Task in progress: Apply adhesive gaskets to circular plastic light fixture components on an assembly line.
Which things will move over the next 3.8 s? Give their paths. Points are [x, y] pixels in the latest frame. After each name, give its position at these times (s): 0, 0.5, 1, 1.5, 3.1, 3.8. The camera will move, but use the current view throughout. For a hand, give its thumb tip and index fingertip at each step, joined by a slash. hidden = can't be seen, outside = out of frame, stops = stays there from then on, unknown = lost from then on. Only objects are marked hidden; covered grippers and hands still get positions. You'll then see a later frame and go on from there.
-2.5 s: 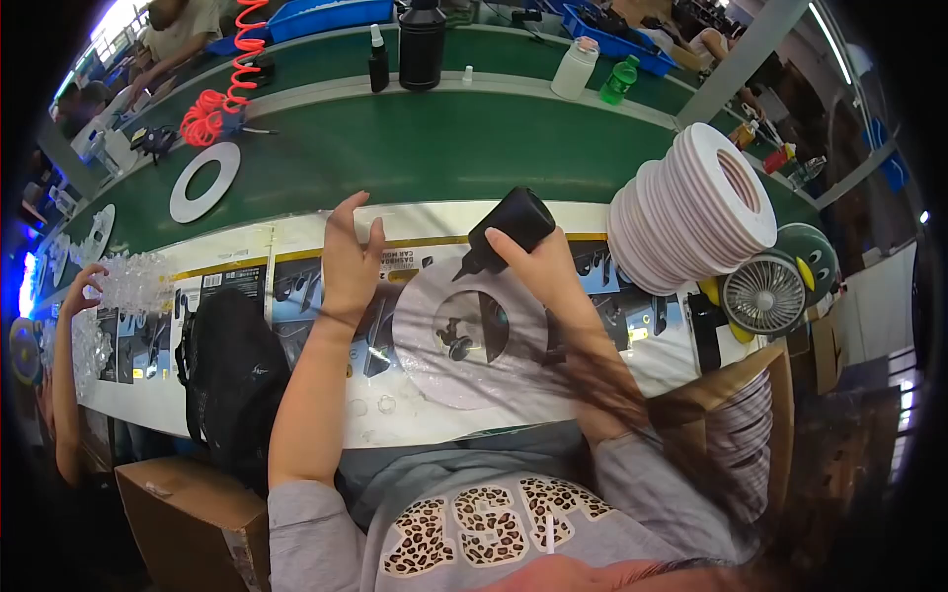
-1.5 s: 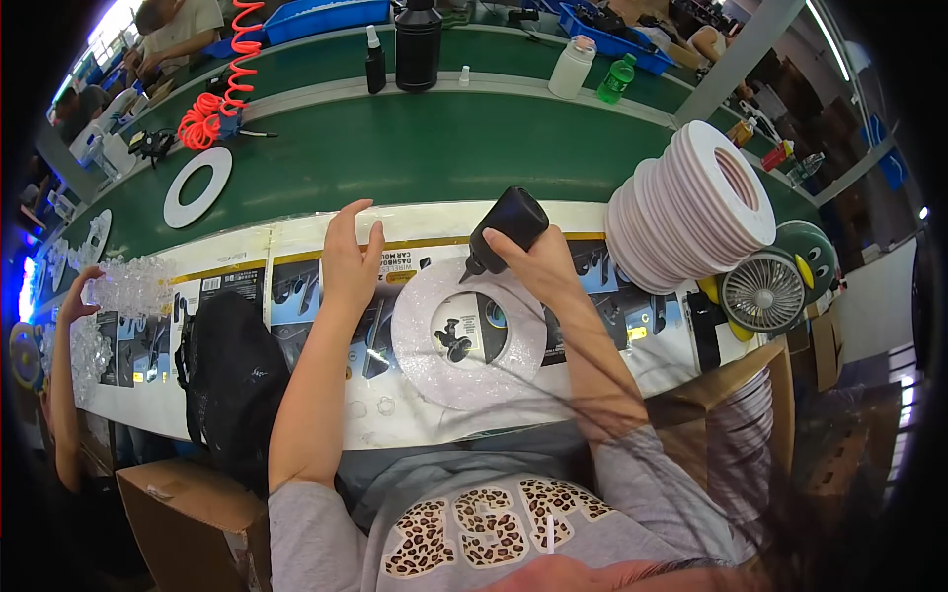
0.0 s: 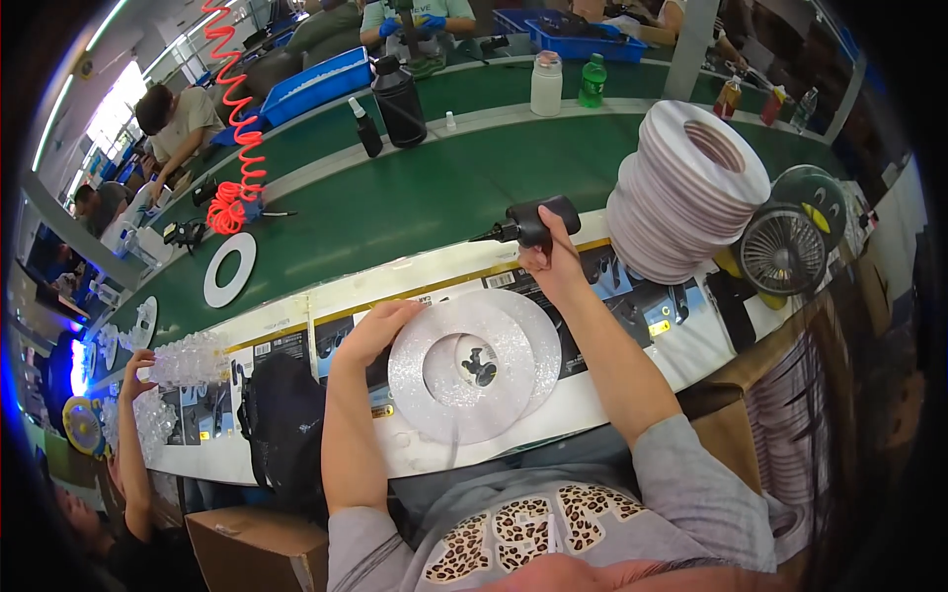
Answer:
black glue bottle with nozzle: [538, 222] [538, 221] [528, 229] [480, 287] [471, 298] [458, 313]
white plastic ring: [461, 370] [383, 245] [333, 226] stops
left hand: [421, 307]/[427, 308] [325, 276]/[335, 264] [332, 276]/[343, 266] [337, 277]/[350, 264] unknown
right hand: [543, 206]/[544, 243] [545, 206]/[540, 232] [529, 216]/[525, 233] [460, 303]/[472, 297] [455, 313]/[466, 311] [442, 335]/[454, 329]

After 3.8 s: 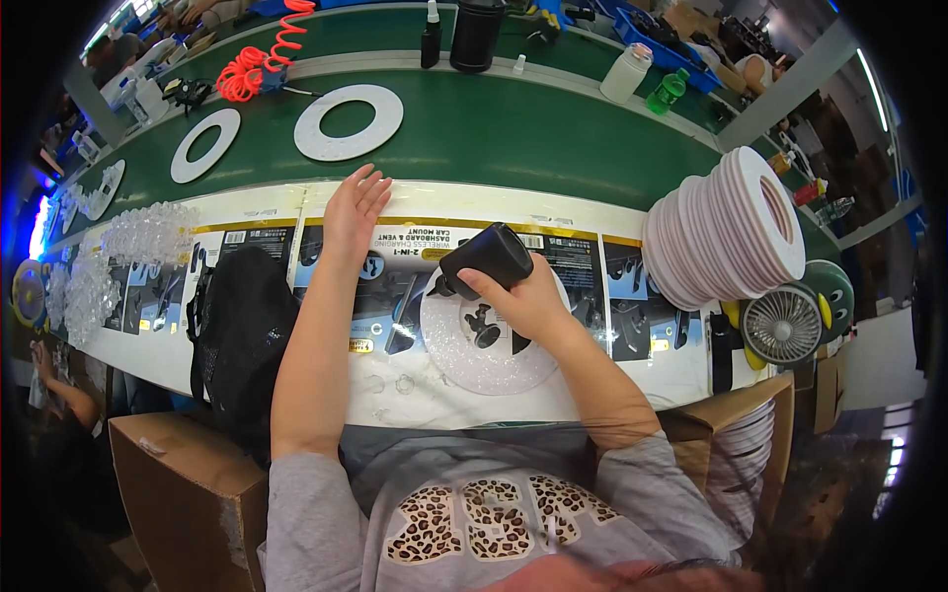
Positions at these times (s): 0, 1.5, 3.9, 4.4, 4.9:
right hand: [462, 280]/[471, 276] [459, 295]/[464, 290] [475, 293]/[481, 279] stops

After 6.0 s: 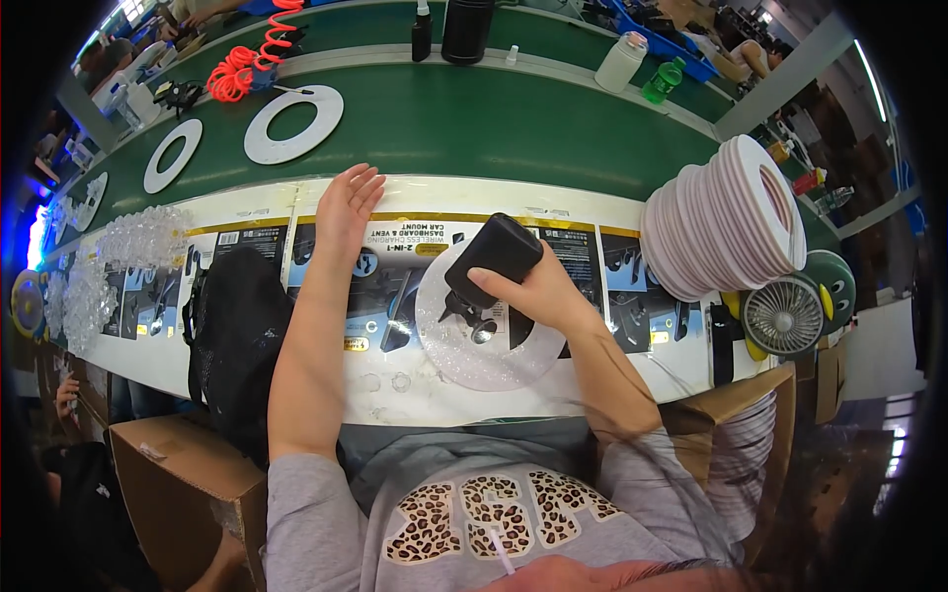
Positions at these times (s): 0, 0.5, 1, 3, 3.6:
black glue bottle with nozzle: [493, 260] [526, 256] [531, 244] [479, 294] [480, 292]
right hand: [473, 278]/[480, 271] [510, 271]/[515, 238] [520, 254]/[519, 216] [458, 304]/[461, 286] [459, 305]/[462, 284]

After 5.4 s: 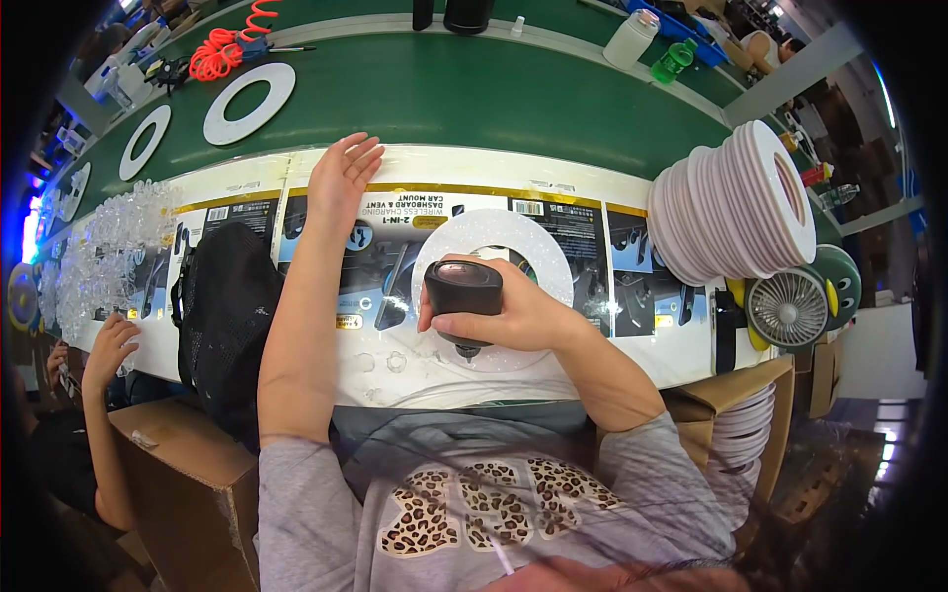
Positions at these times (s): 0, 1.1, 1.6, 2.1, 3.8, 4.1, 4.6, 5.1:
black glue bottle with nozzle: [464, 300] [458, 301] [464, 296] [492, 274] [483, 276] [486, 277] [462, 308] [457, 311]
right hand: [441, 328]/[430, 307] [433, 328]/[425, 307] [439, 325]/[431, 302] [467, 296]/[459, 275] [459, 293]/[454, 276] [462, 299]/[457, 276] [440, 338]/[435, 311] [437, 341]/[428, 311]

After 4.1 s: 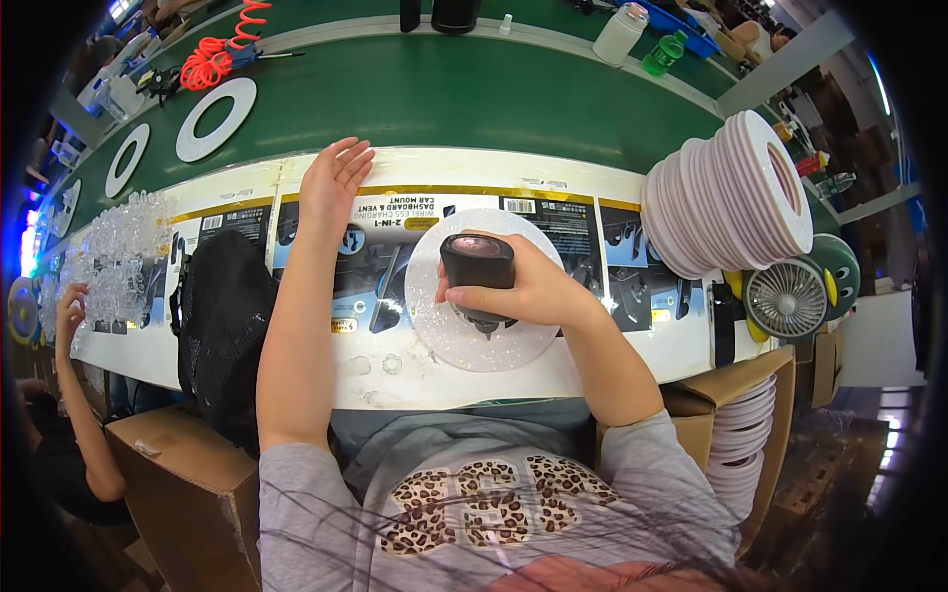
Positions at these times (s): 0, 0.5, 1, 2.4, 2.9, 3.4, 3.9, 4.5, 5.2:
black glue bottle with nozzle: [478, 277] [456, 308] [451, 312] [451, 309] [474, 285] [596, 255] [616, 255] [626, 314] [626, 308]
left hand: [331, 145]/[355, 140] [333, 143]/[357, 139] [333, 144]/[356, 140] [332, 144]/[357, 139] [338, 142]/[362, 140] [358, 142]/[374, 144] stops
right hand: [455, 300]/[450, 277] [434, 339]/[429, 312] [431, 342]/[423, 313] [429, 338]/[428, 314] [444, 308]/[433, 280] [575, 249]/[566, 209] [612, 230]/[594, 217] [610, 303]/[614, 274] [631, 308]/[641, 262]

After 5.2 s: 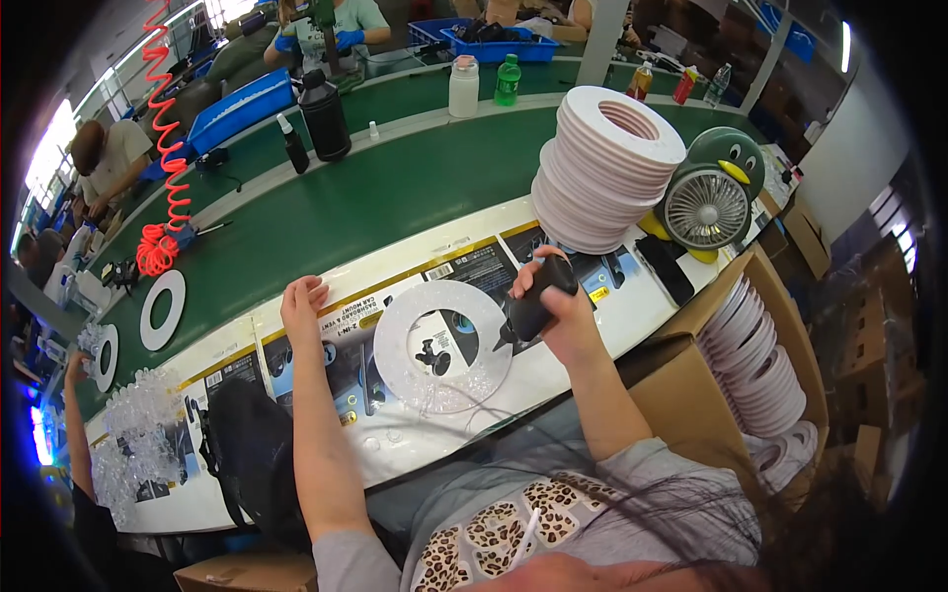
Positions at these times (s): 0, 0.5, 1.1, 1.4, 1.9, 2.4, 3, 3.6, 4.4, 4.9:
black glue bottle with nozzle: [539, 299] [534, 287] [529, 286] [510, 311] [507, 319] [505, 322] [520, 302] [514, 305] [510, 303] [539, 308]
right hand: [540, 297]/[533, 260] [586, 254]/[553, 240] [563, 228]/[534, 253] [534, 247]/[507, 283] [525, 258]/[504, 298] [522, 262]/[503, 302] [544, 245]/[521, 280] [533, 249]/[513, 284] [531, 247]/[510, 280] [559, 252]/[538, 286]

